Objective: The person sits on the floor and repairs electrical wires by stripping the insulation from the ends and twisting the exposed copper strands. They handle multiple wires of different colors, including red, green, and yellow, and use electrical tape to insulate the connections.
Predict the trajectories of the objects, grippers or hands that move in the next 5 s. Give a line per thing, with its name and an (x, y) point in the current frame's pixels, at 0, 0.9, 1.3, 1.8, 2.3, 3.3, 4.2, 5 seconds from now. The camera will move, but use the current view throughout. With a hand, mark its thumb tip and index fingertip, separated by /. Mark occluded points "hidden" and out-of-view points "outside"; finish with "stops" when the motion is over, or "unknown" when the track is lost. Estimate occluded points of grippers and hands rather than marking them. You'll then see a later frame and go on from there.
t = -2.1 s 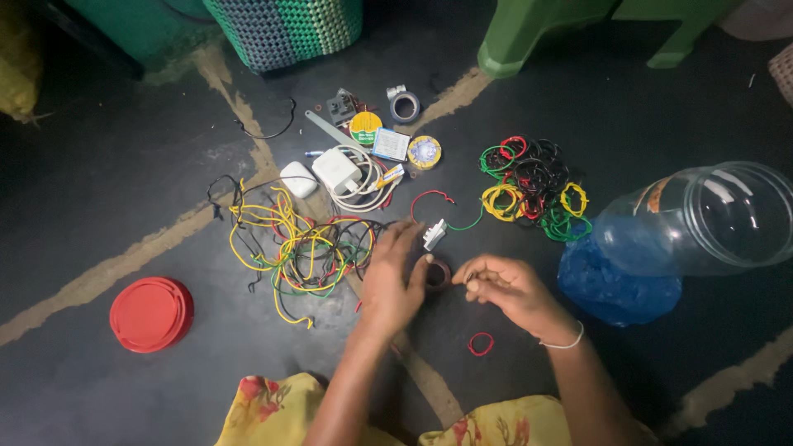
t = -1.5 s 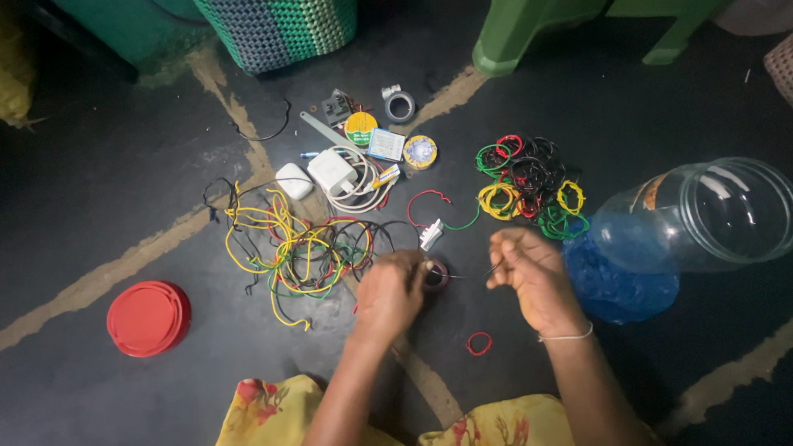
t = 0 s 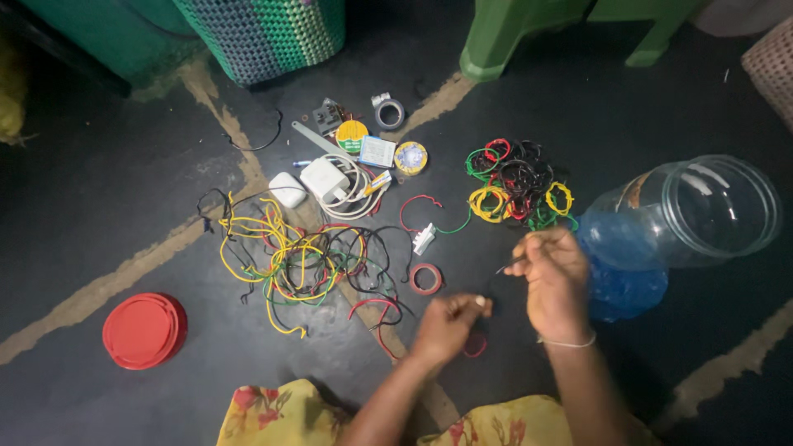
short black wire: (496, 279) (485, 243) (455, 250) (451, 284) (459, 290) (462, 289) (468, 280) (468, 295)
left hand: (479, 302)/(484, 302) (461, 286)/(471, 276) (446, 276)/(452, 265) (448, 295)/(449, 282) (454, 300)/(460, 294) (451, 286)/(457, 291) (460, 278)/(474, 286) (462, 294)/(464, 292)
right hand: (534, 243)/(537, 241) (520, 240)/(529, 237) (476, 270)/(474, 262) (458, 281)/(458, 279) (464, 279)/(469, 280) (470, 292)/(469, 291) (468, 273)/(461, 264) (471, 283)/(476, 286)

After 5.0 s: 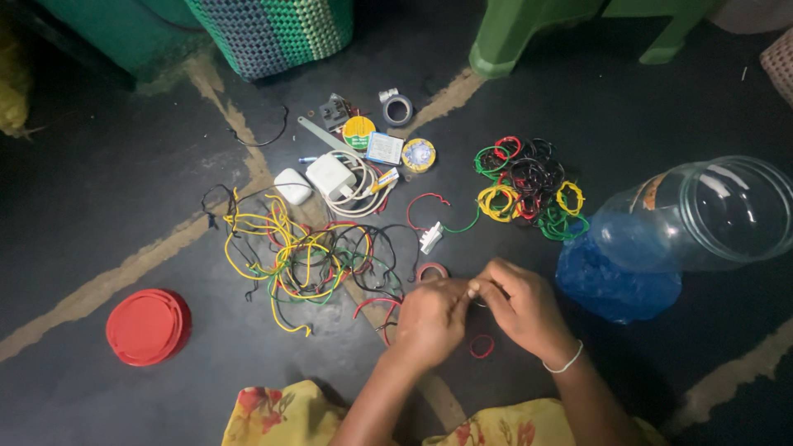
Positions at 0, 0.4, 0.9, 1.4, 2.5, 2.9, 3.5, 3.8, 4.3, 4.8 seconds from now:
short black wire: (475, 295) (475, 292) (472, 281) (468, 286) (481, 307) (473, 286) (481, 288) (478, 288) (471, 268) (484, 260)
left hand: (469, 294)/(470, 291) (464, 301)/(468, 294) (457, 284)/(457, 277) (457, 297)/(461, 280) (482, 312)/(483, 314) (478, 294)/(462, 297) (479, 296)/(472, 298) (478, 294)/(471, 298) (458, 274)/(466, 274) (470, 303)/(466, 288)
right hand: (477, 283)/(482, 286) (475, 274)/(473, 298) (486, 260)/(478, 280) (470, 267)/(469, 285) (477, 282)/(481, 305) (479, 277)/(495, 285) (486, 273)/(495, 294) (482, 273)/(493, 293) (487, 270)/(478, 268) (492, 261)/(490, 263)

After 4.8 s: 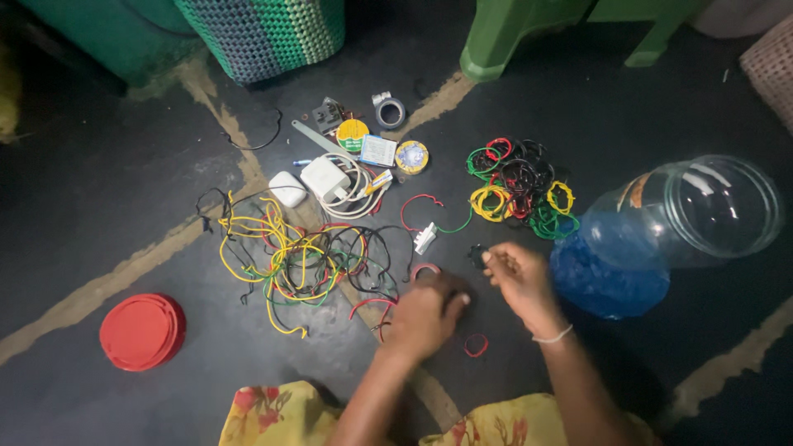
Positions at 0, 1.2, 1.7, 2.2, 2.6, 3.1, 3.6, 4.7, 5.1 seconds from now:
long black wire: hidden hidden hidden (357, 318) (350, 320) (325, 271) (322, 277) (402, 253) (382, 264)
tangle of yellow, green and black wires: (292, 255) (292, 255) (292, 255) (292, 255) (273, 251) (271, 242) (268, 245) (261, 250) (252, 254)
white switch with red and green leads: (424, 238) (424, 238) (424, 238) (424, 238) (418, 235) (421, 222) stops
red electrical tape roll: (426, 274) (426, 274) (426, 274) (426, 274) (385, 280) (379, 243) stops
small red wire coil: (475, 344) hidden hidden hidden hidden (368, 288) hidden (391, 280) (391, 280)
left hand: (465, 299)/(461, 285) (425, 312)/(433, 267) (413, 315)/(425, 274) (337, 317)/(334, 305) (330, 307)/(325, 290) (271, 273)/(271, 260) (307, 285)/(301, 267) (309, 265)/(312, 249) (346, 277)/(345, 248)
right hand: (485, 257)/(484, 259) (428, 352)/(448, 283) (430, 340)/(451, 284) (425, 340)/(447, 285) (364, 306)/(387, 255) (380, 296)/(378, 235) (357, 316)/(339, 286) (447, 271)/(447, 267) (397, 279)/(393, 279)

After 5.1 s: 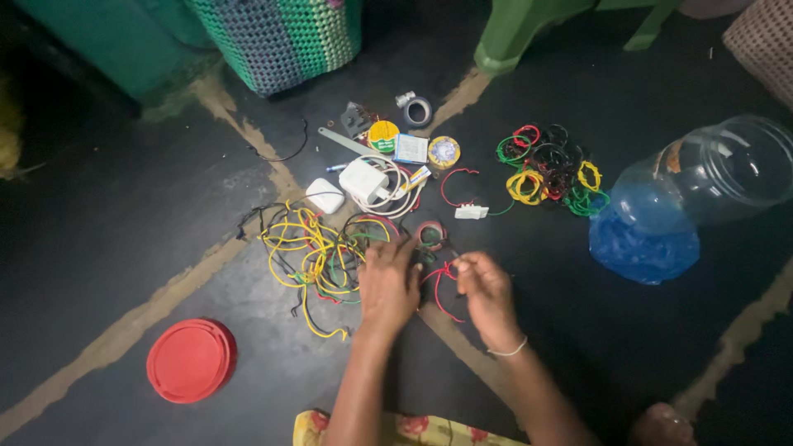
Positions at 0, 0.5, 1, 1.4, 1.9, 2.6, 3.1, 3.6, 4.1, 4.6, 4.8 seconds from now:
long black wire: (444, 251) (408, 275) (433, 241) (433, 267) (448, 283) (443, 261) (367, 290) (388, 267) (392, 250) (412, 242) (399, 266)
left hand: (417, 266)/(414, 238) (390, 243)/(381, 239) (396, 246)/(390, 220) (421, 246)/(415, 219) (413, 277)/(427, 253) (418, 268)/(411, 257) (339, 234)/(351, 242) (331, 237)/(344, 249) (321, 232)/(355, 210) (370, 234)/(387, 224) (356, 235)/(376, 237)
right hand: (461, 263)/(455, 265) (419, 288)/(414, 292) (452, 257)/(440, 261) (449, 267)/(435, 272) (455, 274)/(441, 285) (460, 263)/(448, 275) (386, 333)/(384, 316) (419, 299)/(409, 283) (427, 281)/(422, 273) (444, 271)/(431, 274) (435, 283)/(427, 276)

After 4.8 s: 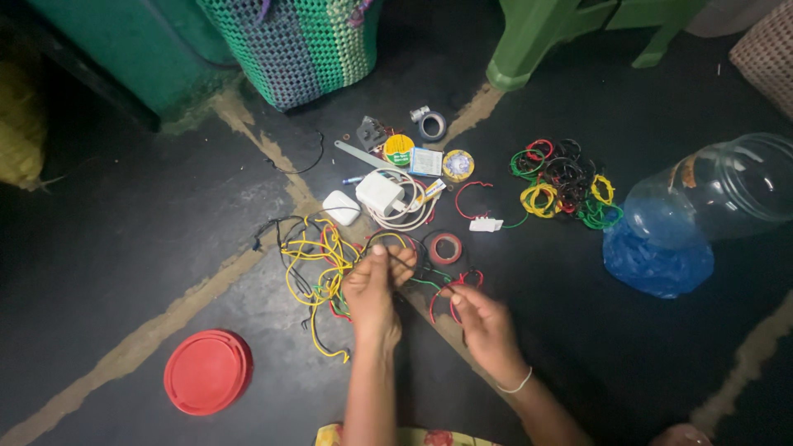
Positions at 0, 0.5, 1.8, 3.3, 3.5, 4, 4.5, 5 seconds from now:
long black wire: (421, 280) (413, 292) (405, 282) (491, 303) (486, 288) (474, 288) (457, 288) (454, 296)
left hand: (380, 249)/(398, 251) (377, 254)/(394, 270) (342, 249)/(357, 239) (484, 300)/(487, 289) (484, 295)/(487, 284) (471, 274)/(473, 279) (460, 280)/(463, 283) (457, 289)/(456, 293)
right hand: (457, 297)/(448, 290) (455, 315)/(445, 299) (472, 327)/(462, 319) (521, 309)/(486, 318) (504, 320)/(483, 321) (484, 306)/(493, 305) (487, 310)/(470, 322) (458, 328)/(463, 330)

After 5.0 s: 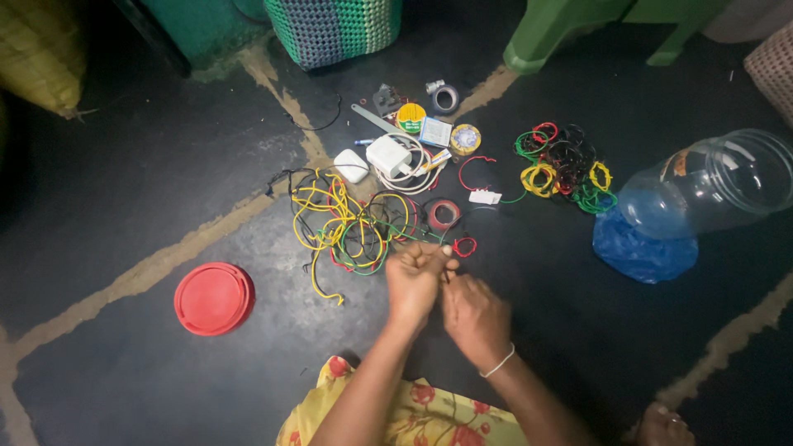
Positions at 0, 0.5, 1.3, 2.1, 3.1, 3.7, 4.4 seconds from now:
long black wire: (445, 254) (447, 251) (435, 254) (477, 230) (406, 268) (424, 286) (468, 286)
left hand: (448, 249)/(447, 252) (443, 248)/(443, 251) (430, 242)/(433, 248) (436, 245)/(460, 251) (355, 214)/(362, 206) (412, 228)/(418, 222) (446, 259)/(461, 251)
right hand: (445, 283)/(450, 286) (463, 276)/(449, 277) (433, 279)/(435, 294) (504, 237)/(493, 236) (465, 338)/(447, 329) (450, 355)/(453, 355) (506, 303)/(497, 298)

